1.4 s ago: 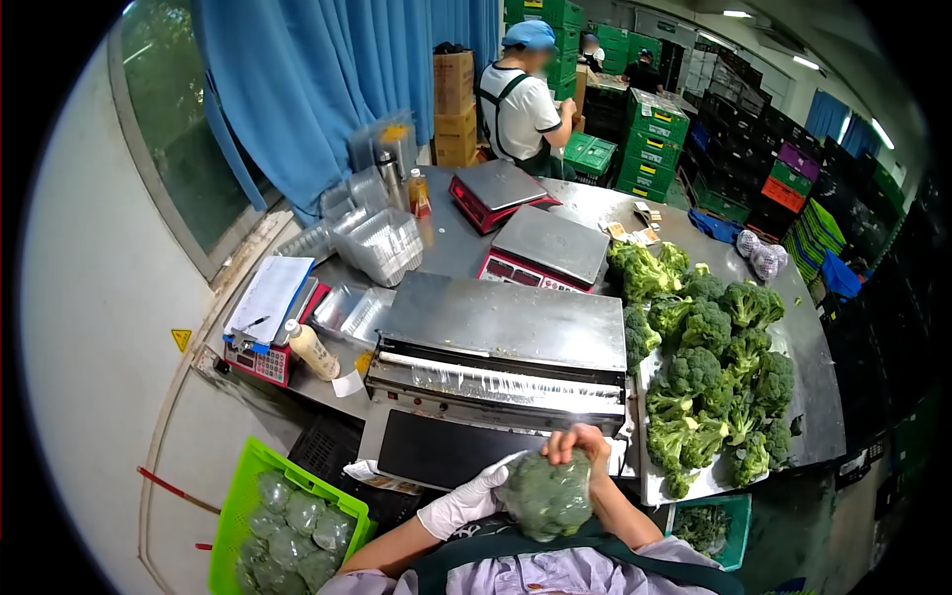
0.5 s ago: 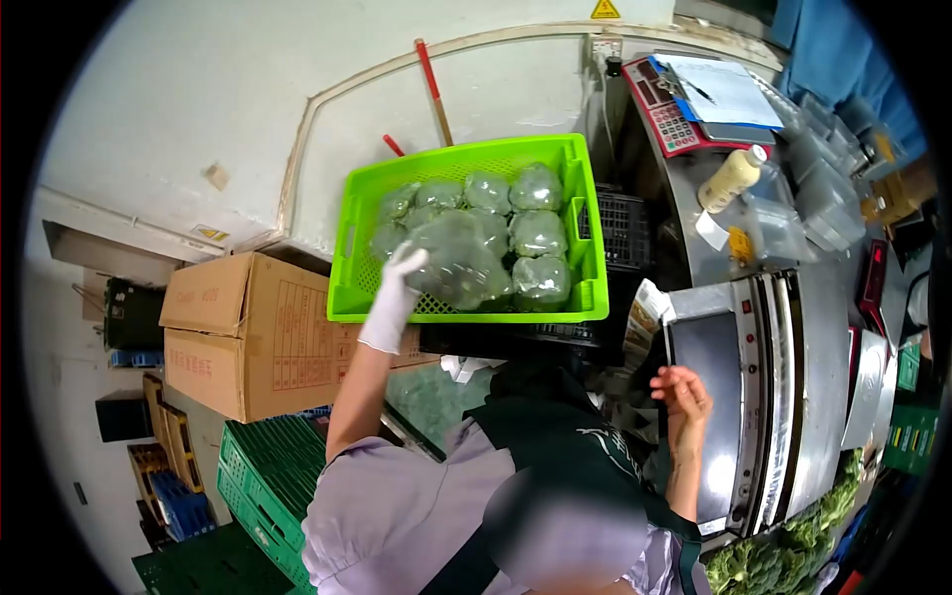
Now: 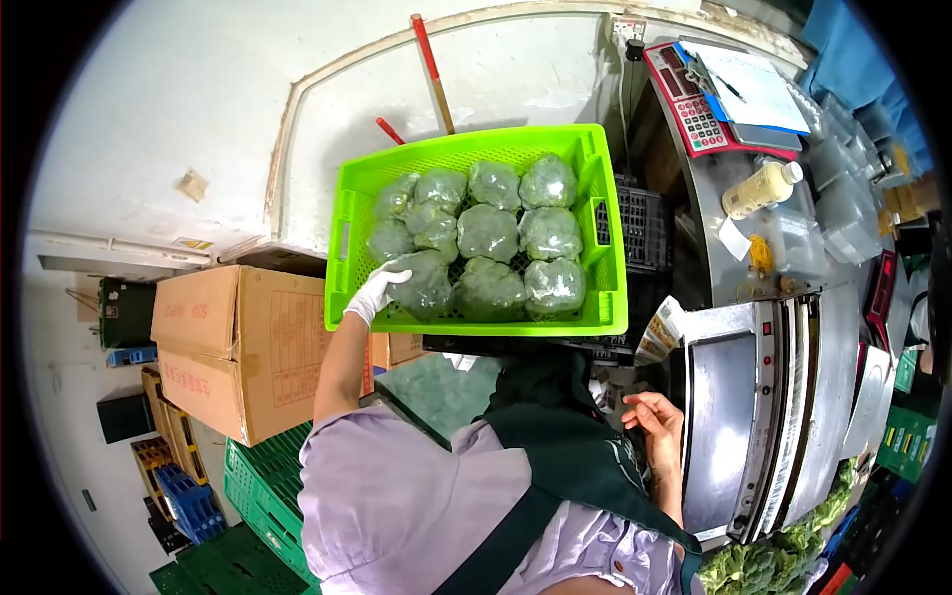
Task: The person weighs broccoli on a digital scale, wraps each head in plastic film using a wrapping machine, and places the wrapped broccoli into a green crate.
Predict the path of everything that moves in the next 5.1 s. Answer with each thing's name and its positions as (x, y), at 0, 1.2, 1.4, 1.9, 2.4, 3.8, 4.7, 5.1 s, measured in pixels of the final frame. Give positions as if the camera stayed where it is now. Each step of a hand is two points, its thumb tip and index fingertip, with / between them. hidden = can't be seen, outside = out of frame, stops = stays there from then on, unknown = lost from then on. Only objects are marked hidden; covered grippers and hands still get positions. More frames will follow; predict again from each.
broccoli head: outside outside outside outside outside (875, 435) (844, 416) (844, 432)
left hand: (406, 270)/(408, 260) (705, 320)/(712, 312) (748, 389)/(756, 382) (755, 417)/(761, 410) (774, 437)/(781, 433) (773, 415)/(777, 406) (787, 431)/(794, 424) (809, 394)/(814, 401)
right hand: (639, 405)/(634, 399) (748, 548)/(750, 545) (756, 594)/outside outside outside (877, 440)/(879, 457) (855, 424)/(849, 416) (833, 474)/(839, 470)

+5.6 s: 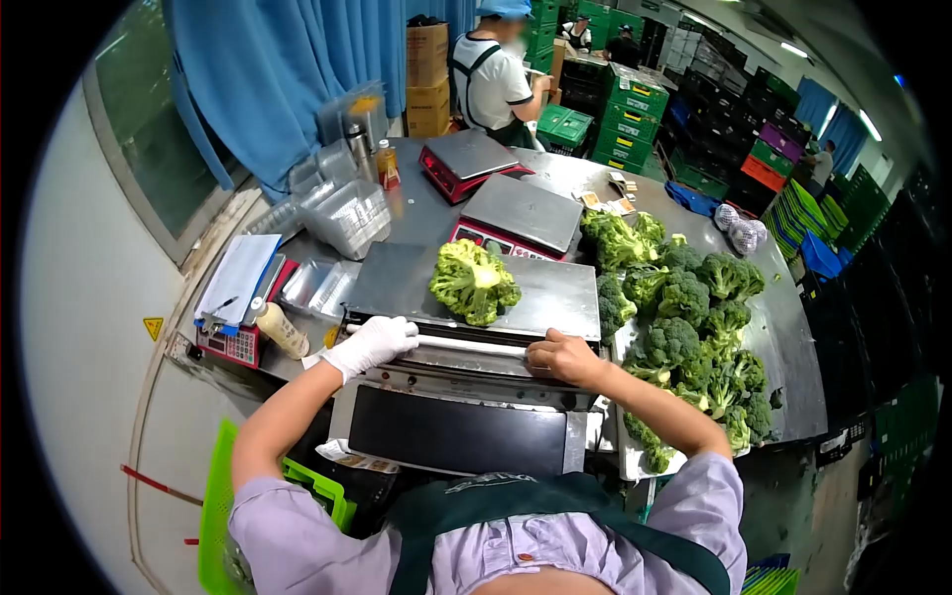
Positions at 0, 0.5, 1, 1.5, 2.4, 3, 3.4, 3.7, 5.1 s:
broccoli head: (473, 283) (473, 283) (473, 279) (459, 422) (474, 453) (474, 451) (470, 448) (477, 447) (528, 504)
sheet of clear plastic film: (472, 351) (489, 207) (473, 282) (460, 414) (475, 446) (475, 444) (471, 443) (478, 444) (529, 504)
left hand: (406, 349)/(408, 343) (420, 216)/(419, 215) (461, 271)/(455, 237) (445, 387)/(440, 390) (421, 477)/(417, 484) (377, 446)/(394, 468) (369, 411)/(383, 429) (370, 402)/(381, 419) (512, 457)/(527, 453)
right hand: (541, 365)/(535, 362) (578, 228)/(576, 211) (492, 322)/(505, 261) (506, 419)/(506, 411) (536, 468)/(541, 485) (533, 467)/(541, 489) (545, 444)/(549, 474) (571, 431)/(582, 458) (453, 476)/(477, 466)

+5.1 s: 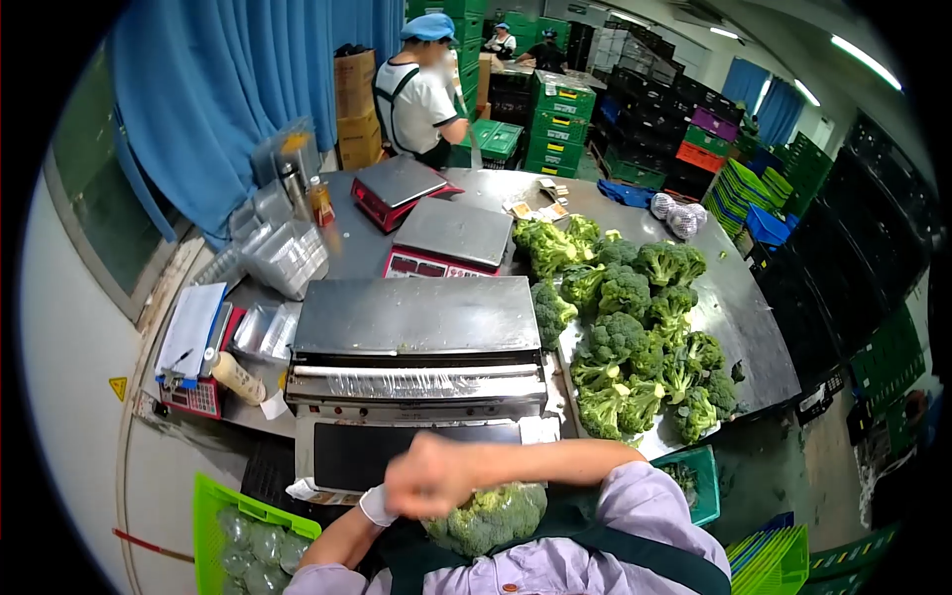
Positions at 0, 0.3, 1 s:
broccoli head: (486, 516) (493, 527) (382, 528)
sheet of clear plastic film: (486, 516) (493, 527) (382, 528)
left hand: (464, 473)/(480, 467) (433, 466)/(456, 464) (347, 530)/(356, 490)
right hand: (401, 497)/(424, 485) (418, 547)/(412, 534) (372, 444)/(370, 492)

